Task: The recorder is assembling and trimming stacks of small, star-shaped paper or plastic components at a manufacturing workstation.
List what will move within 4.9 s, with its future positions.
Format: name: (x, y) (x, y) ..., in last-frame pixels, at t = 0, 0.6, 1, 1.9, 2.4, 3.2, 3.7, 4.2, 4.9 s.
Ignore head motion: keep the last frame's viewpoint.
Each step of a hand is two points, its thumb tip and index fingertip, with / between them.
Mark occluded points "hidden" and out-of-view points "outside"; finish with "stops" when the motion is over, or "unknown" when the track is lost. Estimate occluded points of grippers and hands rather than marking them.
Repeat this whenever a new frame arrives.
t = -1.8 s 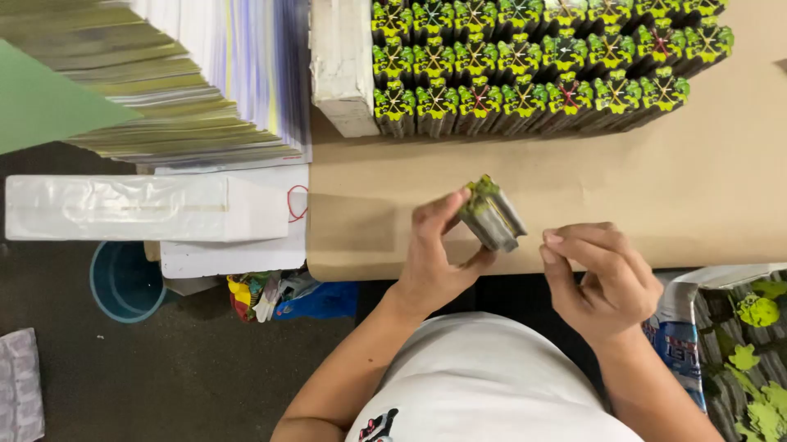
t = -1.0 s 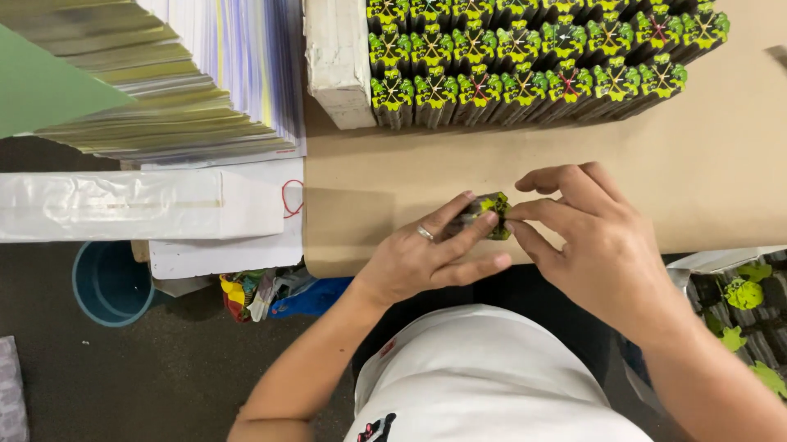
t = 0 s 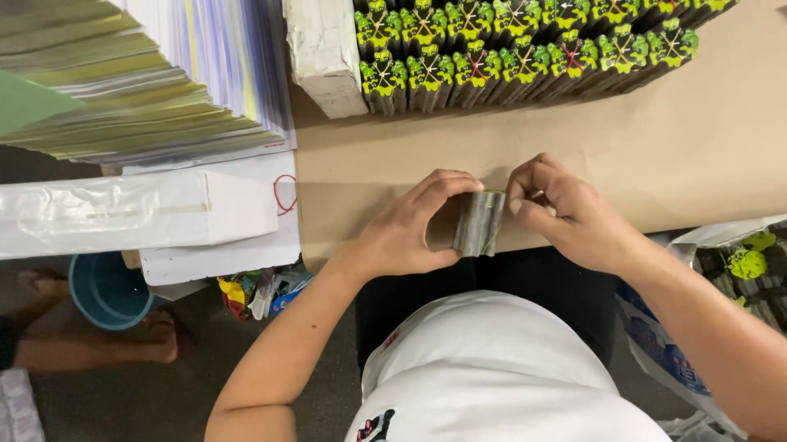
banded stack of green die-cut cards: (480, 223) (475, 209) (485, 197) (494, 192) (478, 185) (480, 195) (476, 190) (480, 193) (477, 186)
red utility knife: hidden hidden hidden outside outside (610, 154) (606, 140) (616, 153) (613, 149)
left hand: (461, 252)/(476, 188) (455, 251)/(478, 159) (494, 243)/(467, 156) (506, 229)/(484, 144) (499, 222)/(492, 150) (493, 227)/(490, 159) (486, 225)/(484, 156) stops
right hand: (519, 207)/(514, 201) (488, 246)/(497, 173) (490, 241)/(507, 157) (708, 120)/(725, 79) (752, 155)/(744, 146) (517, 168)/(564, 163) (511, 171)/(562, 166) (516, 170)/(566, 167) (522, 171)/(568, 173)

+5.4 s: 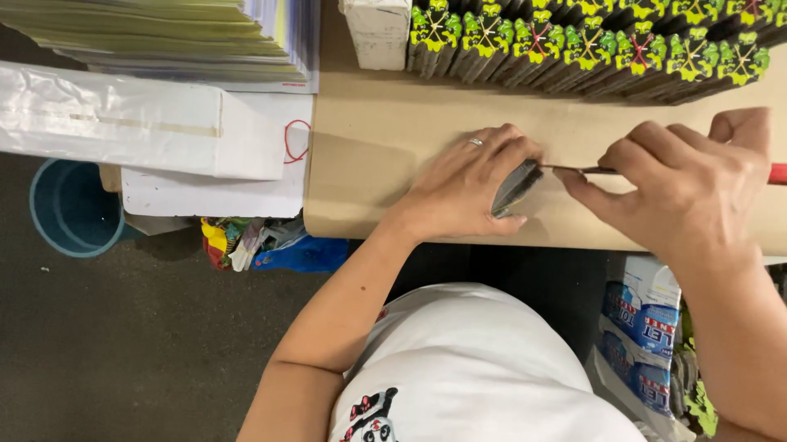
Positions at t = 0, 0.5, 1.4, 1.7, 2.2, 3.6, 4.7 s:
red utility knife: (676, 172) (677, 184) (678, 192) (677, 183) (680, 176) (675, 185) (671, 185)

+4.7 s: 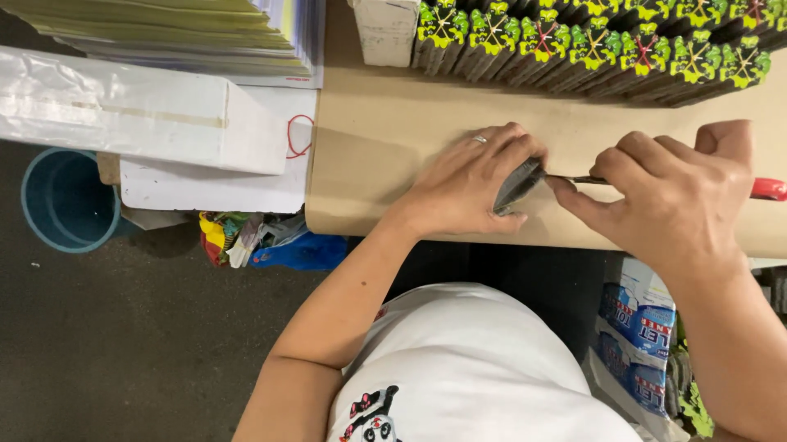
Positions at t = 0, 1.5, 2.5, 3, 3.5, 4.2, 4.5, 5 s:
banded stack of green die-cut cards: (519, 185) (520, 186) (518, 192) (524, 192) (517, 198) (719, 312) (678, 260) (665, 243)
red utility knife: (670, 183) (676, 193) (683, 189) (683, 181) (726, 239) outside outside outside
left hand: (520, 223)/(538, 154) (519, 222)/(538, 153) (515, 225)/(538, 160) (509, 221)/(541, 161) (516, 235)/(558, 145) (704, 356)/(783, 276) (675, 303)/(716, 246) (656, 279)/(698, 229)
right hand: (562, 181)/(619, 191) (568, 175)/(627, 192) (571, 180)/(627, 181) (573, 185)/(627, 176) (658, 222)/(694, 235) outside (757, 280)/outside (739, 249)/outside

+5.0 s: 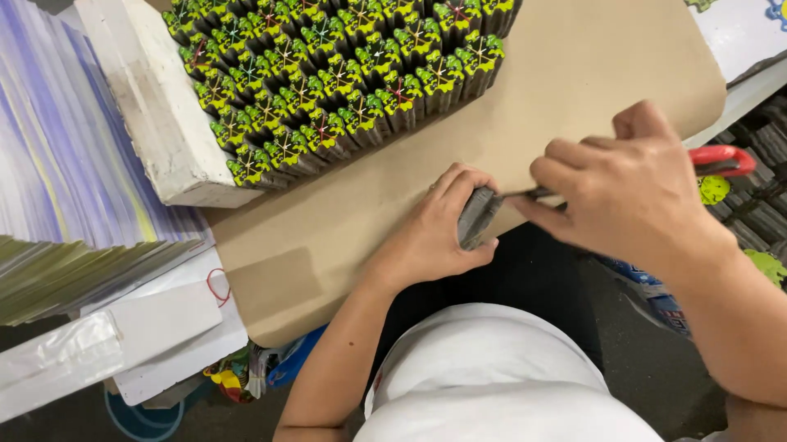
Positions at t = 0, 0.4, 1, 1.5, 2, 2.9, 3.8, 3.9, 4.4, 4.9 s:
banded stack of green die-cut cards: (478, 216) (474, 212) (473, 213) (470, 213) (469, 213) (482, 237) (435, 252) (429, 254) stops
red utility knife: (627, 176) (617, 170) (616, 172) (623, 156) (620, 165) (659, 128) (665, 101) stops
left hand: (493, 247)/(492, 191) (481, 234)/(480, 179) (479, 234)/(476, 180) (477, 234)/(472, 180) (476, 233)/(471, 180) (497, 274)/(491, 189) (480, 288)/(432, 214) (472, 291)/(425, 215) (442, 312)/(414, 218) (437, 307)/(410, 219)
right hand: (519, 195)/(566, 183) (507, 192)/(552, 181) (500, 191)/(541, 178) (497, 191)/(539, 178) (497, 188)/(540, 178) (575, 134)/(613, 135) (453, 301)/(449, 212) (449, 293)/(446, 213) (454, 287)/(440, 208) (445, 288)/(434, 212)

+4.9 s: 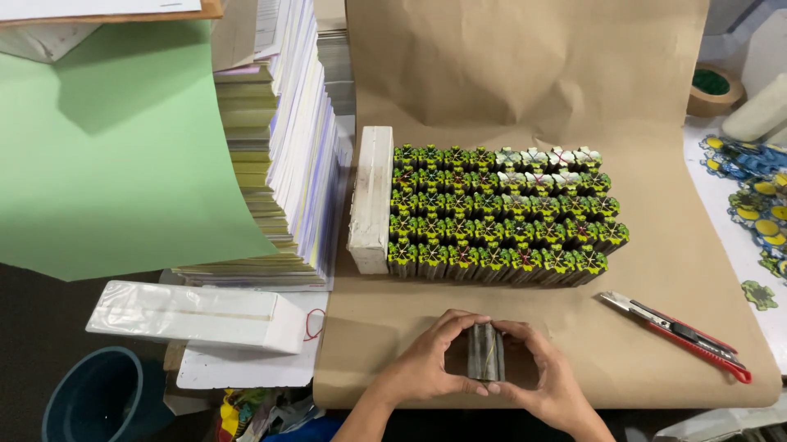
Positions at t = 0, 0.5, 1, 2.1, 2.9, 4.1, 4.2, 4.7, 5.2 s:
banded stack of green die-cut cards: (486, 352) (480, 346) (479, 346) (476, 328) (477, 325) (458, 308) (458, 307) (466, 312) (473, 347)
left hand: (486, 397)/(487, 319) (486, 384)/(483, 311) (477, 371)/(483, 309) (479, 358)/(479, 293) (481, 357)/(481, 291) (432, 316)/(456, 280) (437, 322)/(455, 278) (470, 350)/(461, 286) (468, 373)/(480, 323)
right hand: (489, 390)/(498, 325) (488, 382)/(494, 321) (498, 350)/(492, 322) (482, 362)/(485, 306) (483, 360)/(487, 304) (494, 313)/(482, 292) (492, 311)/(481, 291) (492, 302)/(487, 289) (495, 336)/(494, 322)

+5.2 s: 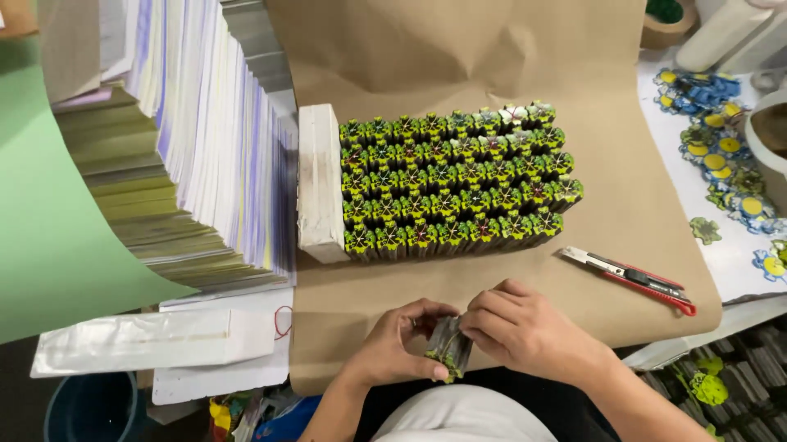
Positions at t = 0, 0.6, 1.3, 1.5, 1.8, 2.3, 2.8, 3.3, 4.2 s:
banded stack of green die-cut cards: (449, 346) (447, 368) (424, 313) (421, 308) (430, 309) (436, 311) (441, 317) (433, 310) (441, 321)
left hand: (445, 374)/(456, 314) (417, 394)/(461, 330) (435, 344)/(416, 281) (431, 341)/(414, 278) (435, 342)/(418, 280) (441, 339)/(427, 283) (436, 336)/(431, 296) (427, 335)/(419, 297) (419, 328)/(429, 287)
right hand: (471, 335)/(468, 322) (475, 343)/(473, 325) (441, 350)/(436, 274) (441, 337)/(429, 273) (450, 338)/(431, 274) (457, 340)/(435, 278) (455, 337)/(449, 295) (448, 329)/(442, 294) (440, 352)/(444, 295)

